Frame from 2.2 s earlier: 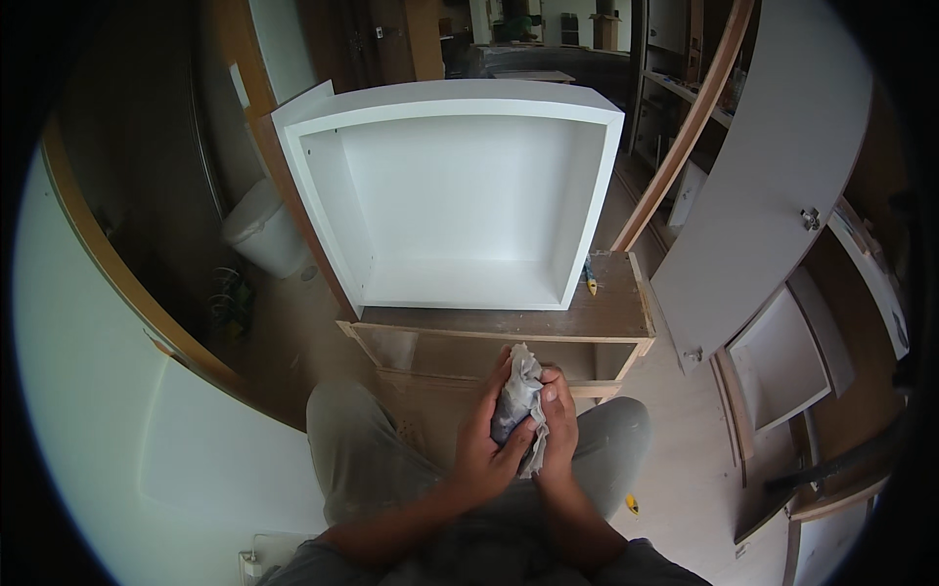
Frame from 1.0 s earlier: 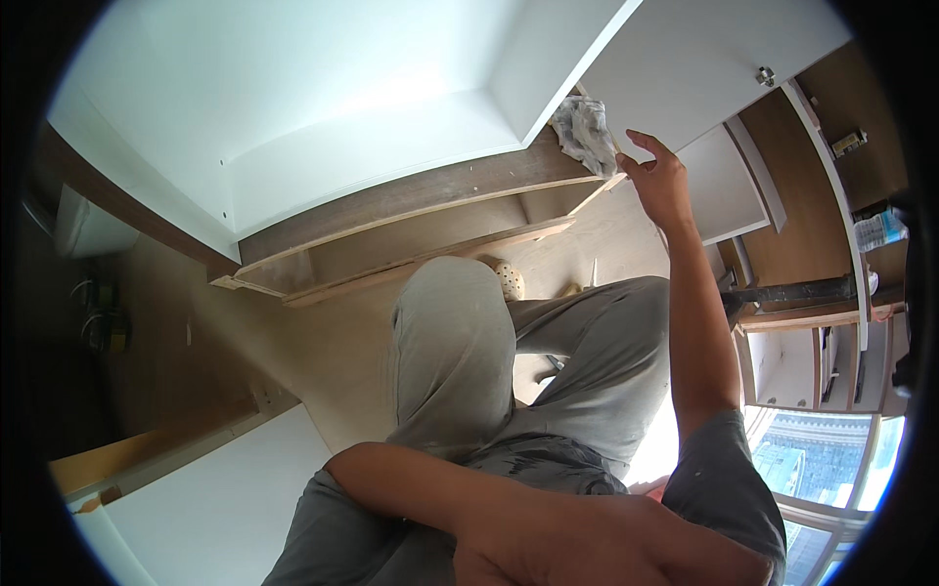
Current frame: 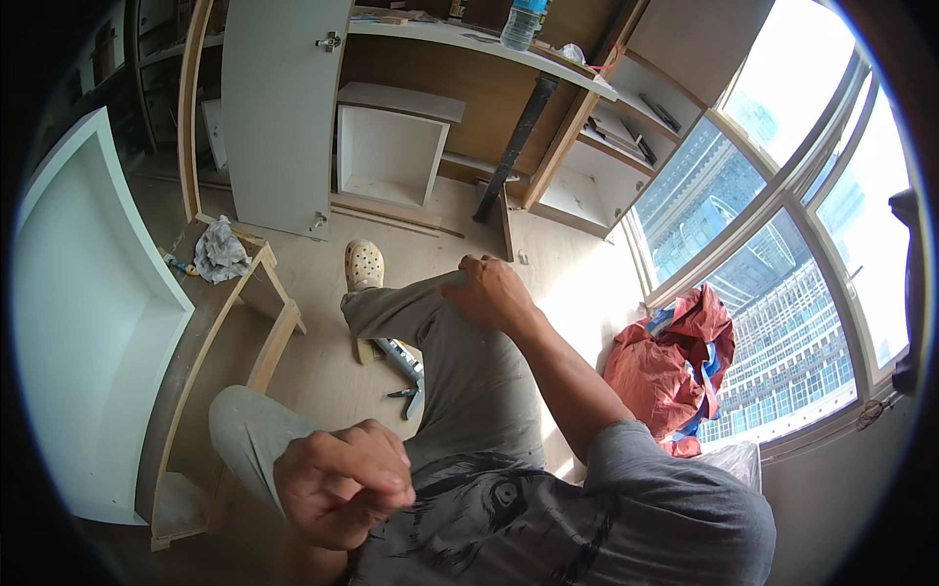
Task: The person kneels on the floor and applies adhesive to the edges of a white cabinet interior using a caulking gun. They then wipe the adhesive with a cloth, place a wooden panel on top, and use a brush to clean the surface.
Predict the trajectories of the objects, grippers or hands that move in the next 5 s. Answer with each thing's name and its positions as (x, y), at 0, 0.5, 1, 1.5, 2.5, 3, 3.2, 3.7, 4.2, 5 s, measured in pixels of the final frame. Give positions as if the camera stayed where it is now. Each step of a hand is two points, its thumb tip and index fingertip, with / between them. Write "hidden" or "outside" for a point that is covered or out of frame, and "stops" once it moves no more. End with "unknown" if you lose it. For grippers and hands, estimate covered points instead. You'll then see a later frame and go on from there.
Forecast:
white drawer with taped wood front: (88, 337) (88, 337) (88, 337) (76, 350) (45, 287) (51, 275) (63, 264) (125, 250) (128, 239) (120, 253)
left hand: (383, 494)/(370, 476) (265, 420)/(225, 386) (145, 506)/(131, 518) unknown
right hand: (447, 289)/(468, 268) (528, 293)/(537, 292) (240, 201)/(239, 158) (117, 203)/(130, 195) (187, 216)/(159, 241) (192, 284)/(172, 300) (266, 248)/(218, 274) (311, 279)/(263, 318) (326, 12)/(281, 51) outside

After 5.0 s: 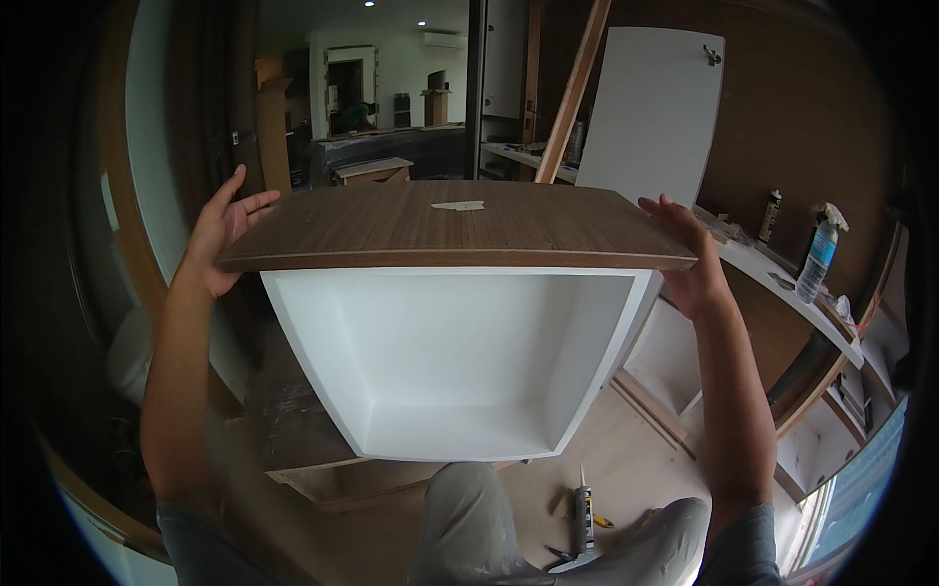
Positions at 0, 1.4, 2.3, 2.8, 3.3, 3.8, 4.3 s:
white drawer with taped wood front: (458, 322) (792, 416) (795, 480) (818, 483) (812, 486) (807, 488) (805, 464)
left hand: (245, 166)/(280, 195) (714, 75)/(695, 128) (795, 368)/(786, 364) (817, 417)/(813, 401) (811, 426)/(809, 408) (806, 414)/(793, 419) (793, 405)/(781, 414)

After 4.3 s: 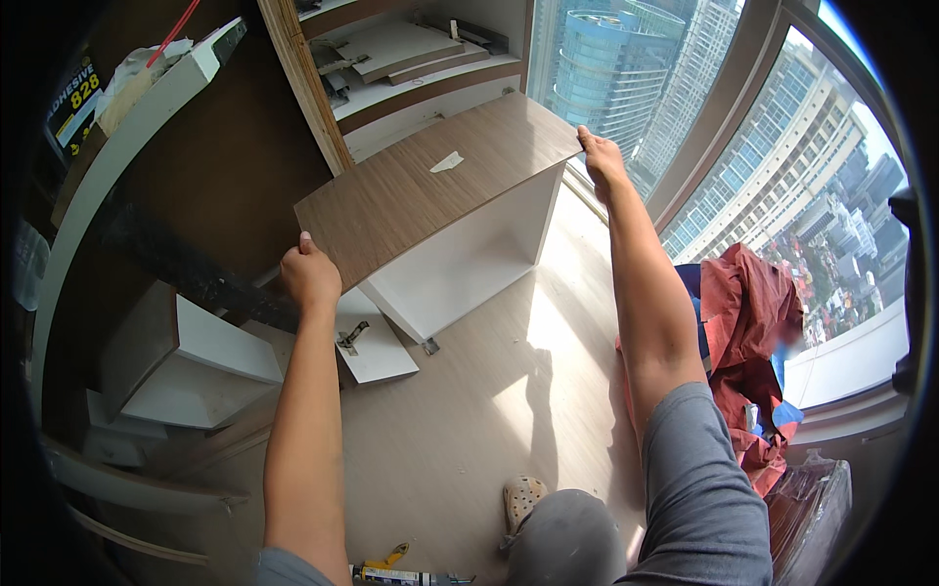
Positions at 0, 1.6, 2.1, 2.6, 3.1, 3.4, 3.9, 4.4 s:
white drawer with dusty wood front: (183, 363) (183, 363) (183, 363) (179, 363) (190, 383) (217, 412) (255, 418) (257, 420)
left hand: (305, 231)/(313, 255) outside outside (247, 562)/(240, 550) (235, 544)/(224, 532) (193, 531)/(198, 520) (179, 548)/(189, 534) outside
right hand: (581, 124)/(573, 142) (463, 569)/(452, 566) (200, 391)/(212, 387) (189, 301)/(196, 314) (206, 367)/(214, 372) (272, 427)/(275, 429) (353, 451)/(349, 446) (368, 535)/(382, 528)

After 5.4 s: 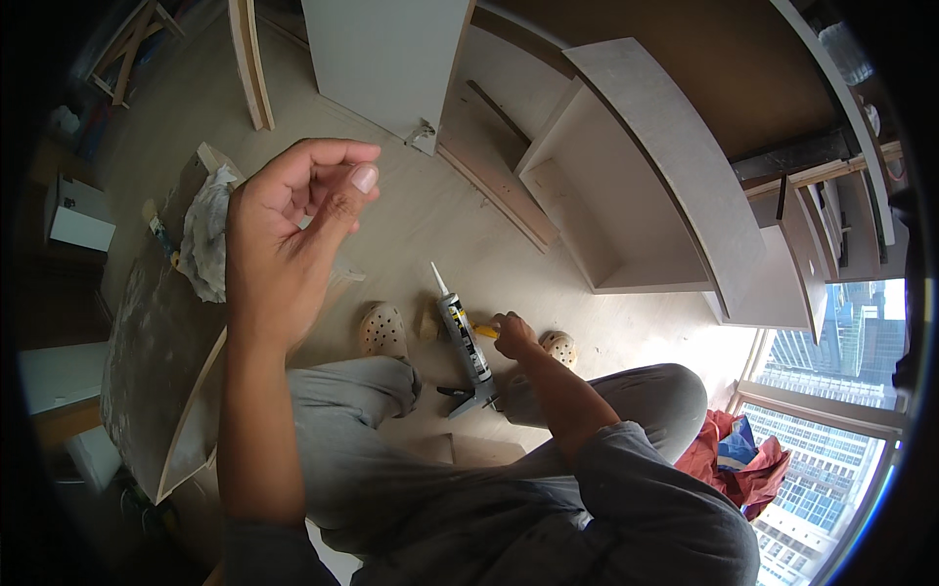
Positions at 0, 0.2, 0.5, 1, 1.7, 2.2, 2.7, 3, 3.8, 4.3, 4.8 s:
wide yellow-handled paintbrush: (477, 330) (477, 330) (487, 334) (473, 322) (654, 251) (793, 278) (798, 264) (817, 258) (807, 267) (809, 276) (778, 292)
left hand: (368, 172)/(373, 159) (385, 190)/(381, 192) (420, 193)/(370, 254) (417, 174)/(375, 226) (523, 264)/(537, 179) (554, 323)/(553, 280) (531, 304)/(528, 264) (529, 303)/(526, 263) (525, 298)/(521, 261) stops
right hand: (503, 339)/(495, 323) (494, 345)/(494, 323) (498, 344)/(499, 323) (491, 340)/(499, 323) (690, 258)/(679, 198) (746, 269)/(747, 229) (786, 249)/(788, 240) (805, 242)/(810, 231) (800, 249)/(797, 239) (791, 254)/(801, 241) (763, 270)/(768, 244)

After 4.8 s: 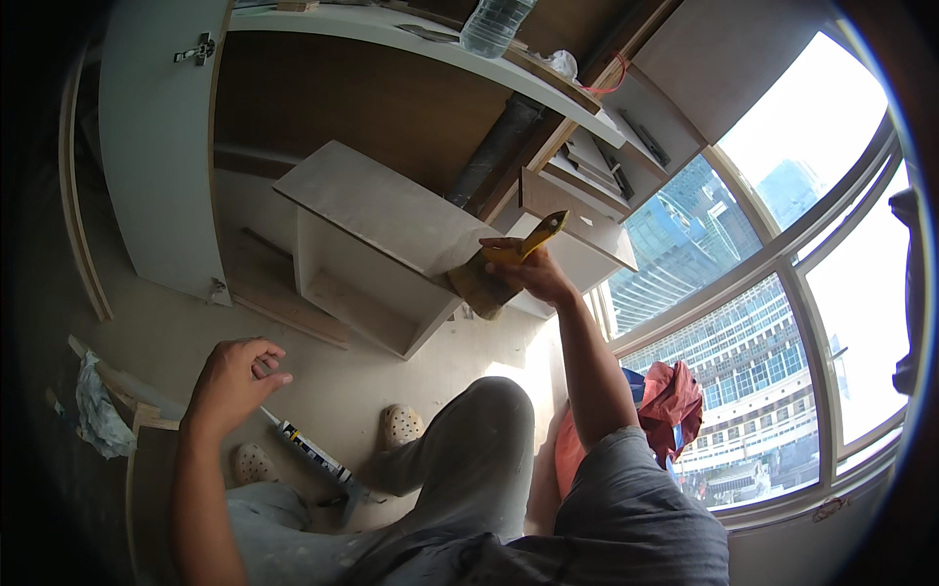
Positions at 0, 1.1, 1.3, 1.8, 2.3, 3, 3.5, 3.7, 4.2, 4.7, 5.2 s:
white drawer with dusty wood front: (384, 245) (384, 245) (384, 245) (379, 252) (377, 269) (371, 275) (405, 283) (414, 276) (420, 302) (419, 281) (405, 276)
wide yellow-handled paintbrush: (506, 264) (542, 294) (501, 298) (461, 308) (415, 380) (476, 330) (494, 354) (488, 358) (558, 317) (558, 319) (476, 246)
left hand: (287, 383)/(278, 357) (302, 375)/(295, 353) (303, 370)/(298, 349) (283, 401)/(277, 384) (310, 402)/(303, 383) (315, 440)/(304, 422) (332, 424)/(319, 405) (342, 418)/(328, 399) (371, 430)/(357, 409) (399, 387)/(399, 391) (403, 394)/(410, 398)
right hand: (499, 257)/(495, 235) (533, 287)/(526, 262) (492, 275)/(486, 276) (450, 287)/(436, 298) (406, 348)/(390, 368) (486, 293)/(470, 304) (509, 319)/(491, 324) (504, 323)/(487, 332) (591, 293)/(551, 287) (544, 311)/(544, 304) (453, 232)/(466, 242)

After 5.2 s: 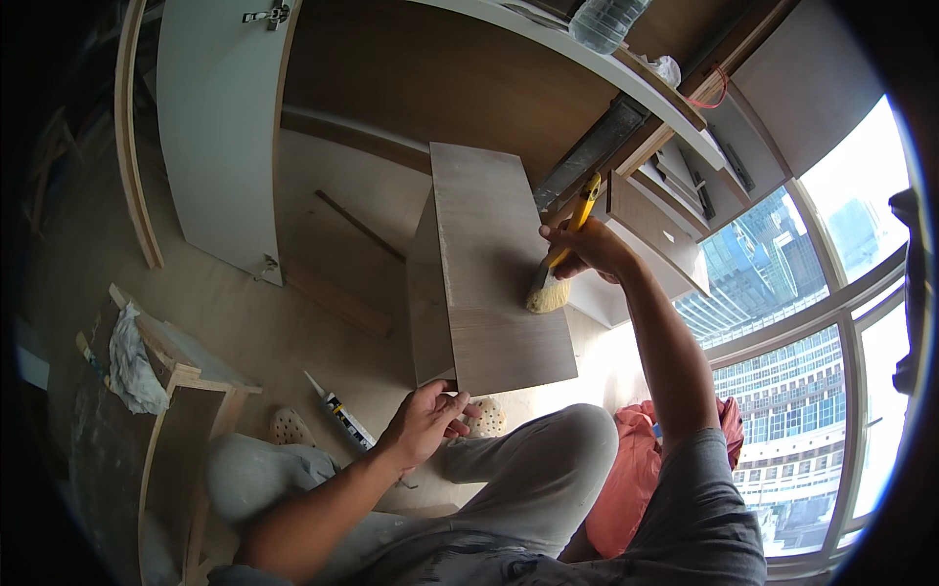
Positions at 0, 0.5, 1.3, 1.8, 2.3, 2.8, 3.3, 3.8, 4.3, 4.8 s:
wide yellow-handled paintbrush: (563, 249) (525, 134) (566, 312) (511, 174) (531, 141) (467, 188) (463, 162) (525, 125) (531, 129) (537, 163)
left hand: (466, 393)/(471, 397) (469, 402)/(475, 402) (464, 398)/(473, 393) (463, 397)/(473, 394) (465, 396)/(476, 393) (471, 399)/(479, 392) (464, 394)/(470, 394) (446, 371)/(441, 404) (452, 372)/(446, 398) (437, 375)/(438, 380)
right hand: (543, 231)/(553, 242) (511, 115)/(521, 128) (576, 318)/(552, 306) (513, 171)/(509, 163) (535, 150)/(527, 138) (464, 183)/(458, 177) (465, 133)/(459, 132) (515, 121)/(517, 114) (520, 129)/(523, 127) (525, 154)/(527, 155)

